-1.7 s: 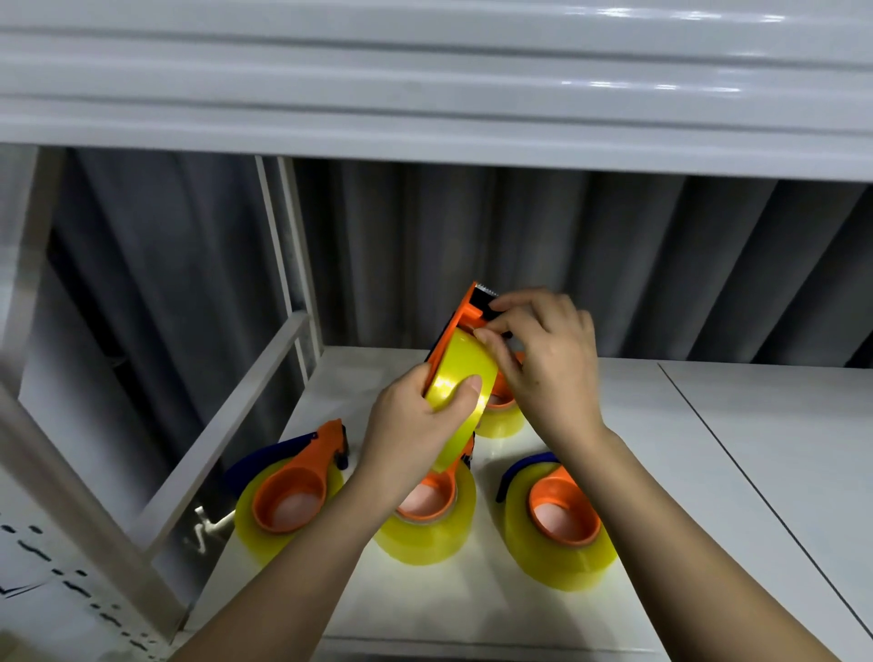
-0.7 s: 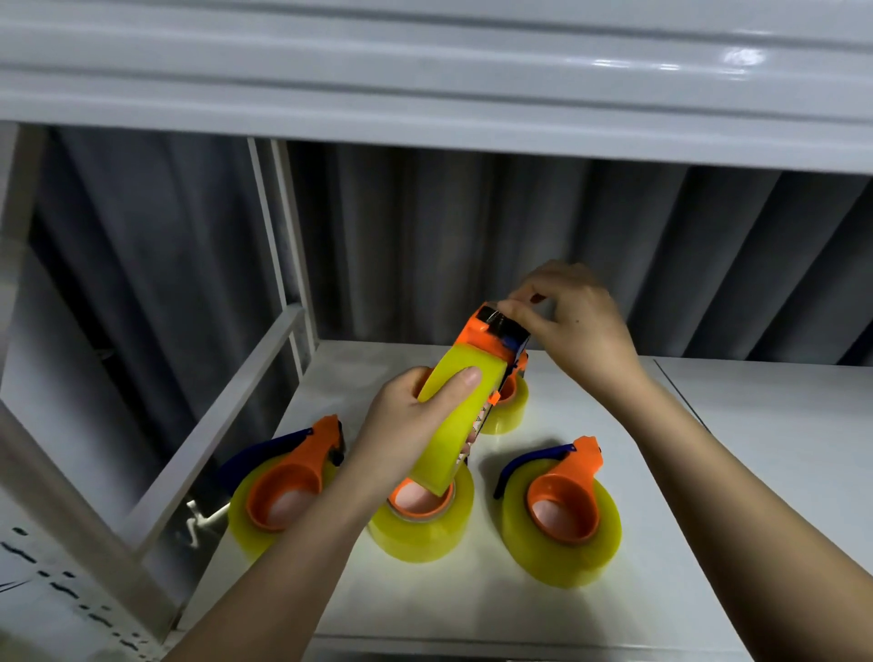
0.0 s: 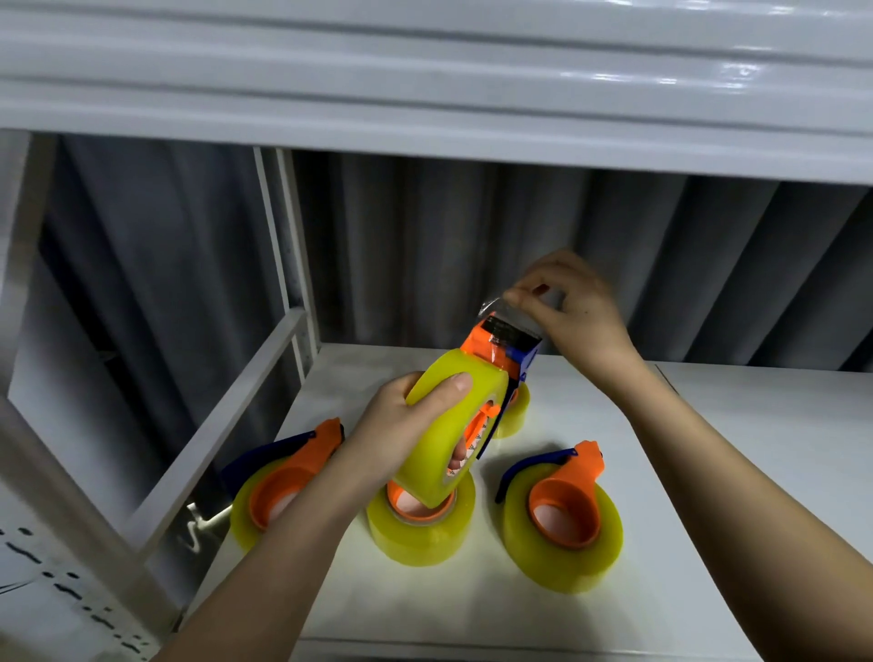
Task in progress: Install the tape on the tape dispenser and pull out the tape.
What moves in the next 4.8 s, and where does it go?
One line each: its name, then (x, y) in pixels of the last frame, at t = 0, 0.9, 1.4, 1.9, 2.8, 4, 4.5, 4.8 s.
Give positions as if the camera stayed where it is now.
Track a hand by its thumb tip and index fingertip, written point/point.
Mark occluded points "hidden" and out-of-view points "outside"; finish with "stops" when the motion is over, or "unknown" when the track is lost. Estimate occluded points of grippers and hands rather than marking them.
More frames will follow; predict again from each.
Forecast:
orange and blue tape dispenser with yellow tape roll: (460, 407) (455, 421) (456, 413) (467, 414) (454, 420) (461, 432) (464, 435) (459, 441)
left hand: (471, 369)/(476, 375) (445, 373)/(448, 384) (458, 368)/(467, 389) (472, 373)/(477, 390) (452, 400)/(455, 400) (475, 395)/(474, 419) (478, 409)/(485, 437) (488, 385)/(482, 420)
right hand: (508, 291)/(513, 298) (502, 294)/(506, 295) (531, 303)/(530, 313) (550, 317)/(547, 328) (502, 307)/(516, 323) (512, 308)/(522, 323) (518, 304)/(528, 314) (509, 305)/(522, 313)

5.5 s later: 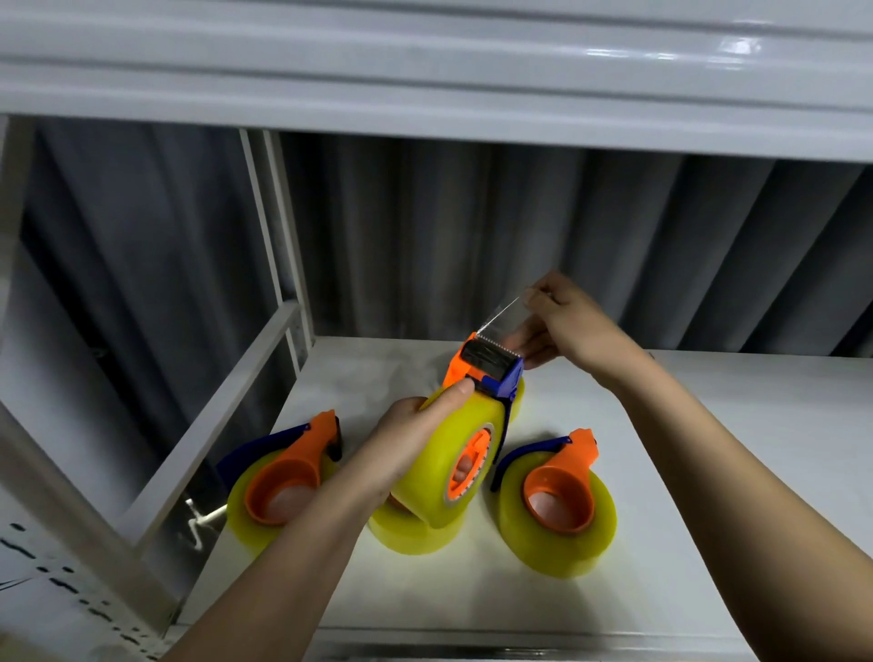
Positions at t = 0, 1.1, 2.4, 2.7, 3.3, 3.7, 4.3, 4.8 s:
orange and blue tape dispenser with yellow tape roll: (457, 434) (457, 438) (655, 467) (702, 499) (715, 518) stops
left hand: (484, 377)/(484, 409) (479, 388)/(482, 419) (669, 427)/(658, 434) (715, 486)/(729, 502) (729, 388)/(698, 401) (719, 371)/(718, 384) stops
right hand: (524, 288)/(524, 300) (528, 282)/(526, 295) (712, 313)/(710, 328) (724, 350)/(725, 363) (720, 360)/(731, 376) (719, 358)/(731, 375) (739, 334)/(730, 339) (727, 352)/(718, 356)

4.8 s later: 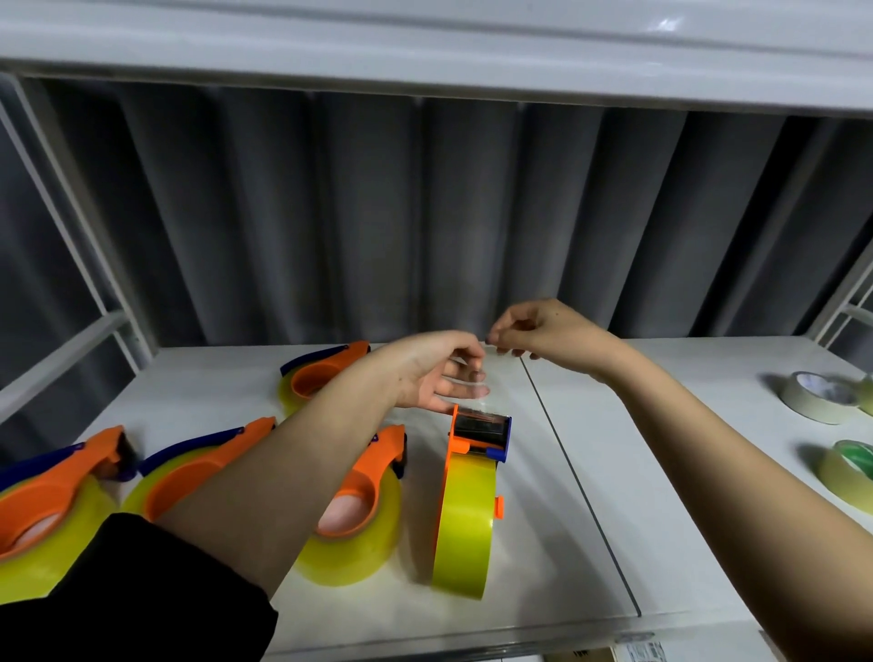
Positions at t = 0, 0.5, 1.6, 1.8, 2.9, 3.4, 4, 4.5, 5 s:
left hand: (485, 358)/(478, 366) (485, 357)/(480, 364) (492, 349)/(481, 347) (483, 354)/(482, 350) (475, 353)/(470, 363) (474, 353)/(469, 363) (479, 350)/(481, 362) (484, 354)/(481, 351) (482, 366)/(483, 372)
right hand: (490, 333)/(488, 338) (488, 332)/(486, 343) (482, 350)/(478, 360) (479, 346)/(479, 359) (497, 335)/(485, 355) (490, 370)/(495, 348) (492, 353)/(496, 356) (492, 360)/(490, 364) (488, 368)/(489, 366)

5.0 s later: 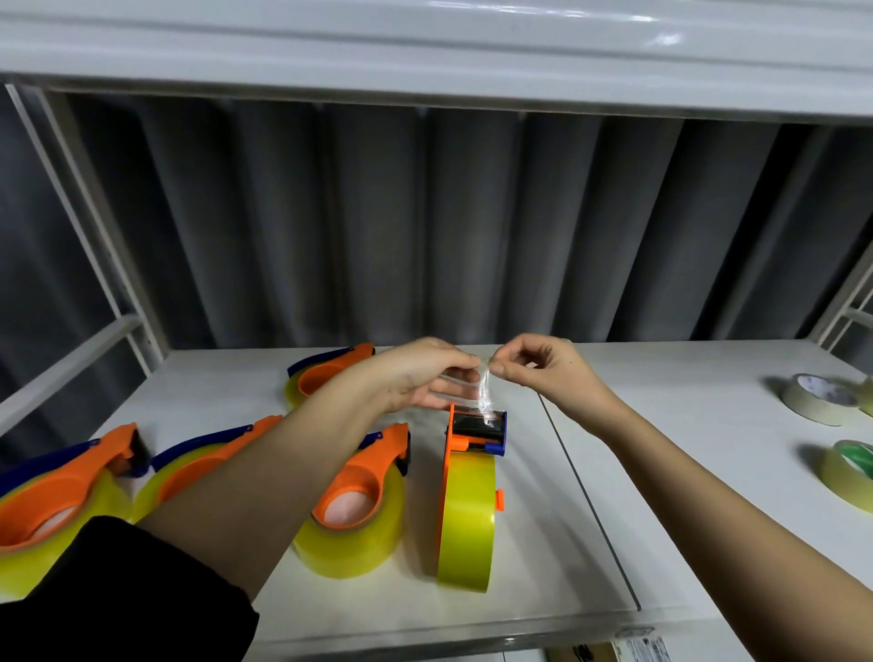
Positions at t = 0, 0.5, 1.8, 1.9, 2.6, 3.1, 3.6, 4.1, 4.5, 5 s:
orange and blue tape dispenser with yellow tape roll: (471, 500) (470, 495) (472, 495) (471, 495) (472, 496) (473, 497) (473, 493) (471, 485) (468, 473) (462, 431)
left hand: (483, 364)/(483, 369) (472, 358)/(479, 369) (463, 367)/(469, 368) (461, 368)/(467, 372) (461, 371)/(458, 387) (460, 376)/(460, 394) (445, 414)/(435, 451) (485, 453)/(478, 470) (460, 439)/(462, 451) (449, 388)/(460, 403)
right hand: (489, 365)/(490, 363) (489, 345)/(490, 341) (472, 363)/(470, 376) (472, 362)/(473, 375) (471, 365)/(472, 394) (466, 383)/(477, 396) (472, 390)/(465, 404) (479, 399)/(481, 402) (488, 397)/(467, 395) (525, 343)/(475, 352)

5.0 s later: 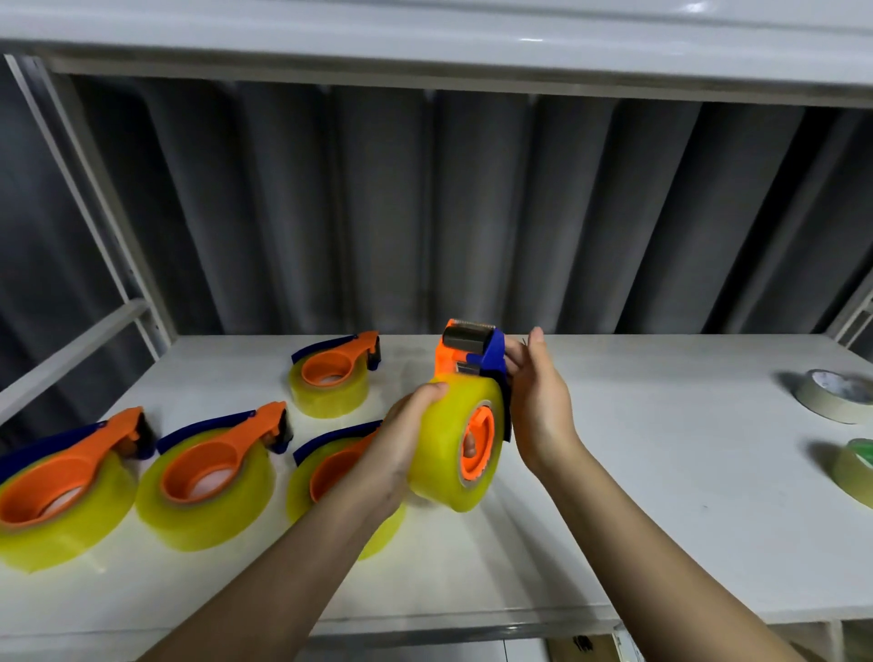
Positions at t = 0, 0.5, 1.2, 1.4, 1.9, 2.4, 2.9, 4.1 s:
orange and blue tape dispenser with yellow tape roll: (462, 420) (465, 416) (472, 405) (474, 402) (465, 379) (392, 329) (268, 307) (202, 355)
left hand: (450, 378)/(461, 392) (451, 366)/(465, 385) (465, 351)/(480, 372) (470, 349)/(486, 368) (471, 365)/(491, 368) (402, 297)/(417, 311) (269, 319)/(277, 298) (199, 375)/(213, 356)
right hand: (529, 333)/(477, 342) (527, 312)/(476, 324) (522, 305)/(475, 325) (515, 300)/(474, 320) (528, 325)/(524, 326) (396, 356)/(400, 343) (272, 289)/(279, 314) (203, 359)/(236, 352)

